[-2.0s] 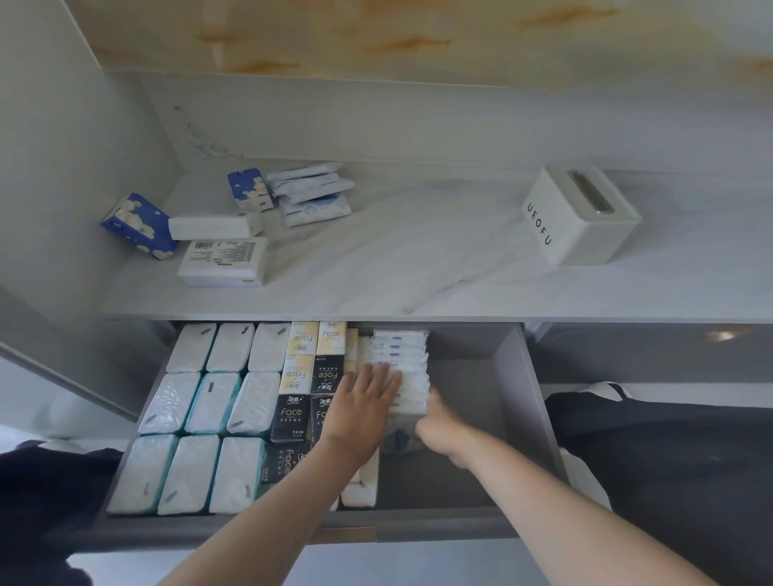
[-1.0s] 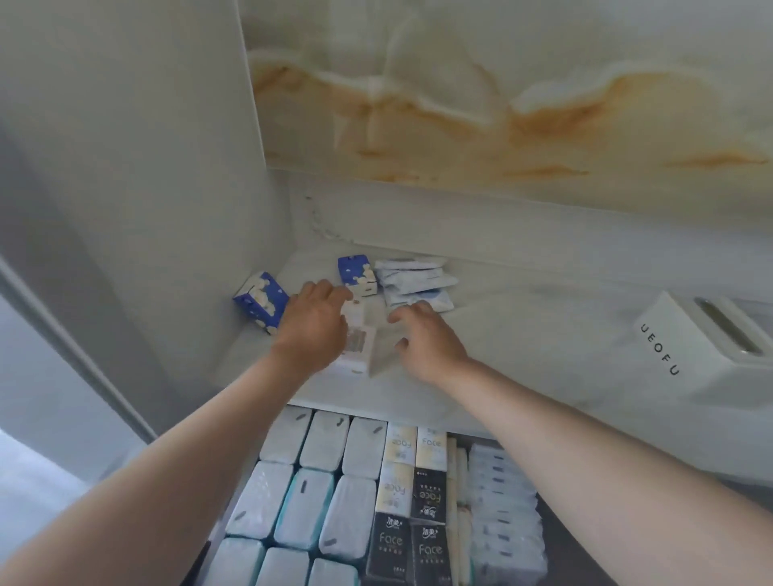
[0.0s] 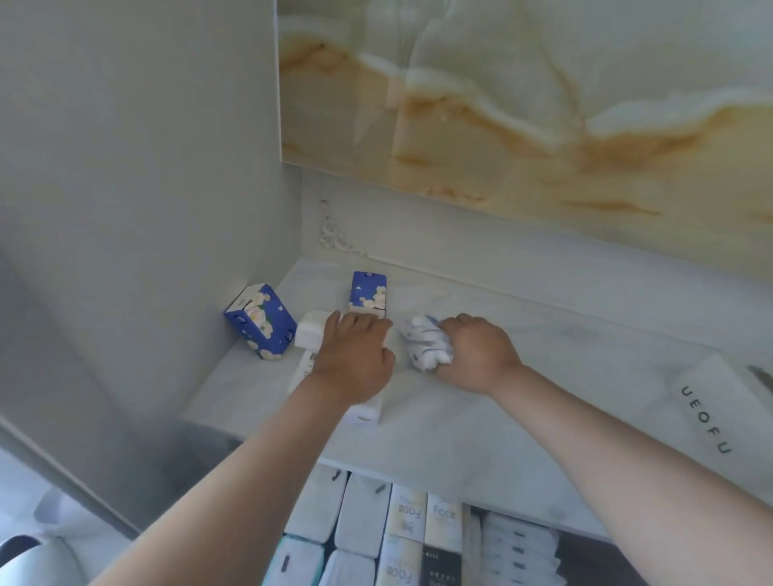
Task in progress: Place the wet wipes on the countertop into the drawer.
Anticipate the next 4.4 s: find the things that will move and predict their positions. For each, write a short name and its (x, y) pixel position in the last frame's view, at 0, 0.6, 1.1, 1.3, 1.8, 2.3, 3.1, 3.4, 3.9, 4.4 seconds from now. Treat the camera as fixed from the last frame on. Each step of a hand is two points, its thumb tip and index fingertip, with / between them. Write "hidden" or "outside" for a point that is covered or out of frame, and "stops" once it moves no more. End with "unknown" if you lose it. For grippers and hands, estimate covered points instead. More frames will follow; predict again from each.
white and blue wet wipe packs: (428, 342) (517, 506) (540, 557) outside outside outside outside outside outside outside
white and blue wet wipe packs: (430, 354) (518, 523) (537, 574) outside outside outside outside stops
left hand: (384, 344)/(389, 317) (496, 527)/(501, 465) outside/(504, 497) (429, 585)/(486, 500) outside outside/(334, 574) (435, 542)/(415, 528) outside/(542, 579) outside outside
right hand: (437, 359)/(443, 336) (527, 540)/(510, 463) (566, 563)/(522, 494) outside/(496, 527) outside outside (478, 581)/(495, 521) outside outside outside

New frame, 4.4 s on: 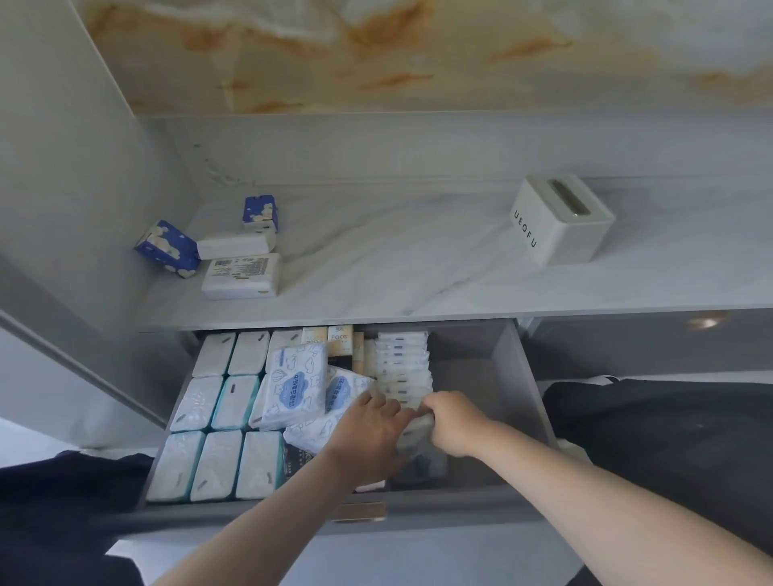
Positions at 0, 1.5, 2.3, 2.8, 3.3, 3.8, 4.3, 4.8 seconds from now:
white and blue wet wipe packs: (417, 445) (419, 420) stops
white and blue wet wipe packs: (309, 396) (298, 398) (314, 397) (353, 363) (427, 447) (423, 441) stops
left hand: (414, 447)/(410, 416) (343, 360)/(361, 347) (318, 397)/(287, 375) (346, 356)/(326, 338) (412, 456)/(411, 437) (403, 447)/(399, 419) (405, 443)/(403, 381) (409, 429)/(409, 377)
right hand: (440, 428)/(425, 422) (409, 378)/(402, 384) (346, 383)/(348, 380) (379, 318)/(360, 339) (443, 455)/(440, 439) (429, 473)/(418, 463) (452, 447)/(431, 444) (448, 398)/(438, 402)

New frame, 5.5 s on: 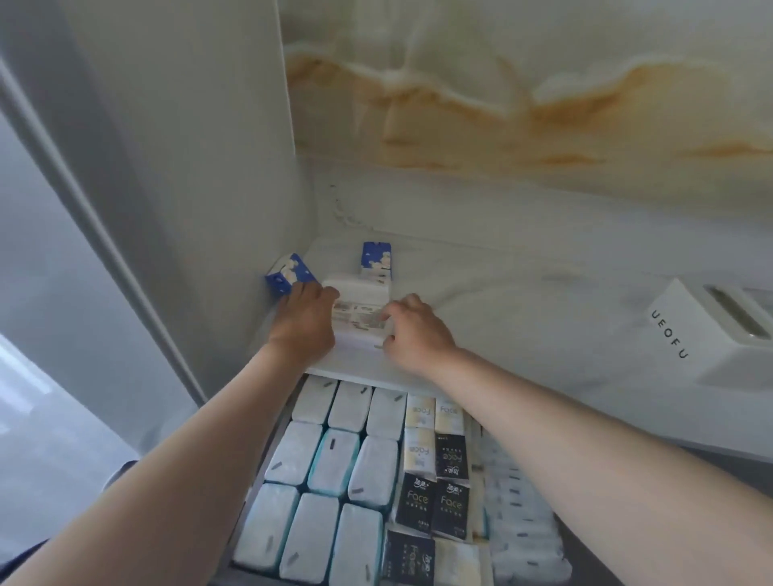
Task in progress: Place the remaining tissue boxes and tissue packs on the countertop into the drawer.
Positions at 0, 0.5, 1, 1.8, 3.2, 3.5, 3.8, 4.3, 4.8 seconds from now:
blue floral tissue pack: (289, 275) (274, 277) (310, 259) (499, 432) (505, 477) (522, 486) (519, 497) (549, 504) outside
blue floral tissue pack: (377, 259) (368, 250) (401, 264) (554, 440) outside outside outside outside hidden
left hand: (319, 323)/(333, 294) (313, 282)/(314, 272) (325, 259)/(315, 233) (518, 453)/(506, 403) (516, 566)/(557, 488) (513, 537)/(544, 469) (510, 511)/(538, 467) (579, 505)/(522, 485) outside/(530, 540)
right hand: (390, 336)/(382, 316) (349, 261)/(352, 246) (404, 288)/(396, 293) (561, 447)/(549, 417) outside outside outside/(549, 578) (571, 543)/(564, 519) outside

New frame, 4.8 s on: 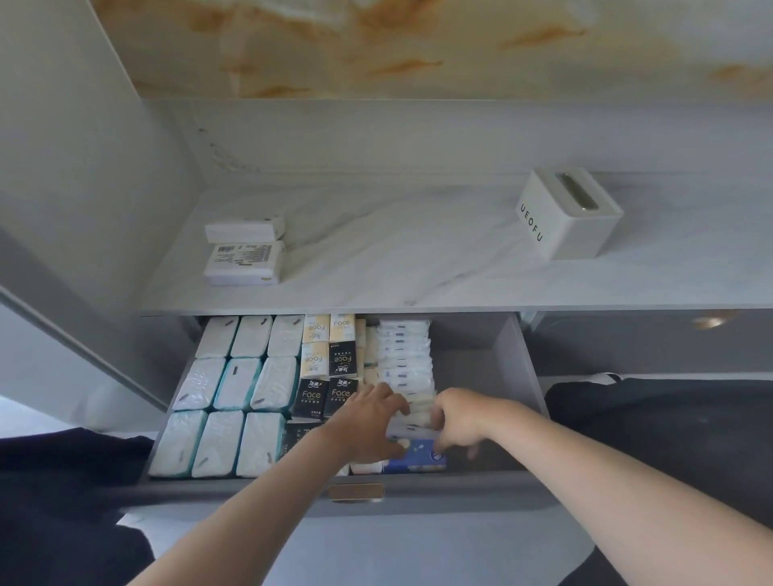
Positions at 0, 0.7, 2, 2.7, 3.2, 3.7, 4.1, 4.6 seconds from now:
white tissue pack: (244, 262) (244, 262) (272, 281) (381, 312) (442, 360) (463, 368) (468, 358) (458, 357)
left hand: (406, 447)/(408, 407) (407, 441)/(411, 397) (259, 308)/(255, 260) (354, 298)/(355, 311) (431, 345)/(426, 366) (446, 374)/(451, 351) (440, 387)/(434, 370) (440, 380)/(440, 364)
right hand: (434, 453)/(436, 435) (434, 436)/(450, 428) (276, 297)/(274, 260) (388, 294)/(398, 303) (463, 394)/(454, 346) (483, 384)/(470, 347) (497, 390)/(472, 352) (484, 368)/(469, 341)

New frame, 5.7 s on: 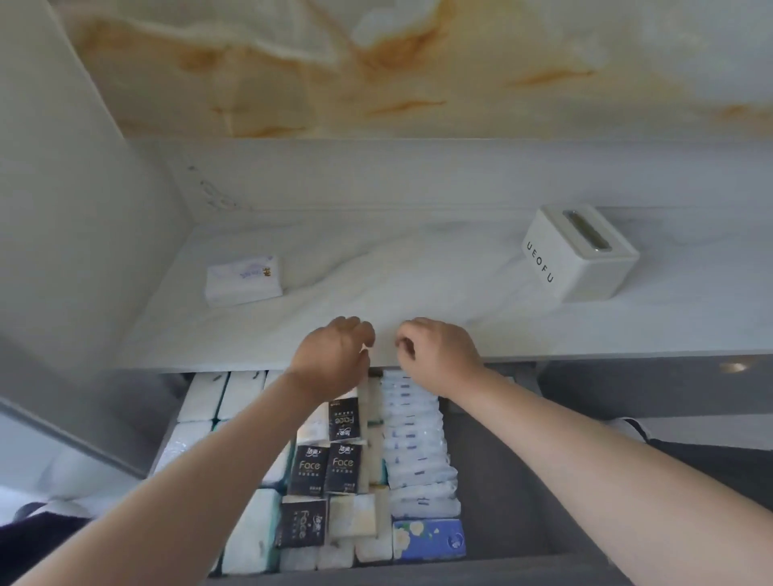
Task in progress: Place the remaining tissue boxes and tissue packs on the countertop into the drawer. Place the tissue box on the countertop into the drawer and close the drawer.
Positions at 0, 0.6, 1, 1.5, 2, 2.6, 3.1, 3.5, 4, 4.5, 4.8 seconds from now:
white tissue pack: (244, 279) (244, 279) (287, 303) (378, 361) (484, 416) (478, 395) (478, 396) (495, 409) stops
cream UEOFU tissue box: (580, 253) (580, 253) (580, 253) (580, 253) (580, 253) (580, 253) (580, 253) (580, 253) (565, 250) (527, 272) (488, 282)
left hand: (359, 352)/(365, 345) (239, 313)/(209, 276) (277, 342)/(251, 290) (380, 387)/(355, 342) (474, 416)/(450, 410) (456, 421)/(468, 401) (467, 430)/(470, 403) (517, 342)/(522, 326) (560, 264)/(560, 233) (534, 276)/(520, 259) (524, 307)/(474, 270)
right hand: (406, 343)/(402, 347) (276, 318)/(256, 276) (304, 324)/(285, 294) (402, 390)/(388, 342) (502, 424)/(498, 404) (512, 411)/(502, 393) (512, 417)/(489, 384) (556, 312)/(539, 308) (587, 294)/(569, 251) (557, 284)/(537, 268) (545, 306)/(508, 286)

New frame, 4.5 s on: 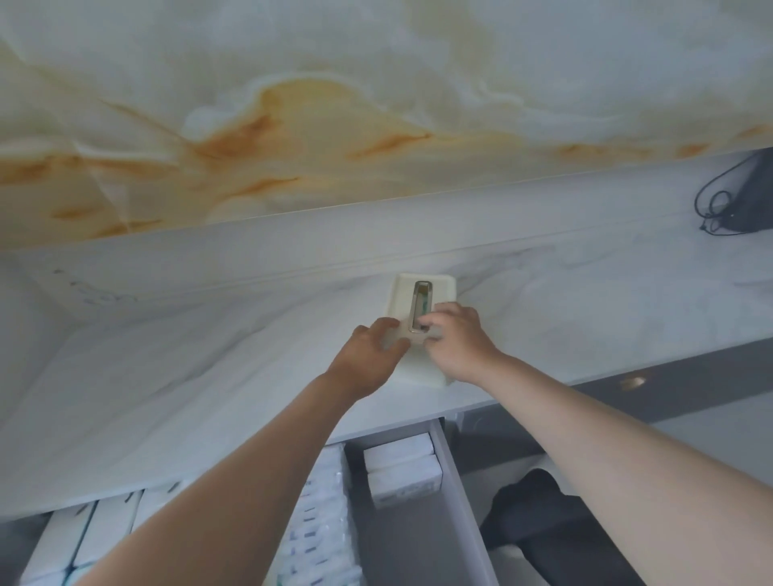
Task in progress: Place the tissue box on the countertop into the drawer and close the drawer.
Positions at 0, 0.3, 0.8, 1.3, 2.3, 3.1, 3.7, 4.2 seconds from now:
cream UEOFU tissue box: (420, 324) (375, 345) (369, 369) (349, 428) (404, 585) outside outside outside
left hand: (405, 337)/(396, 318) (394, 373)/(350, 338) (346, 344)/(326, 336) (323, 414)/(297, 373) (389, 545)/(365, 493) outside/(387, 524) outside/(357, 581) outside
right hand: (435, 338)/(417, 324) (419, 366)/(382, 351) (391, 345)/(399, 351) (372, 403)/(380, 398) (415, 516)/(439, 503) outside/(389, 517) outside outside

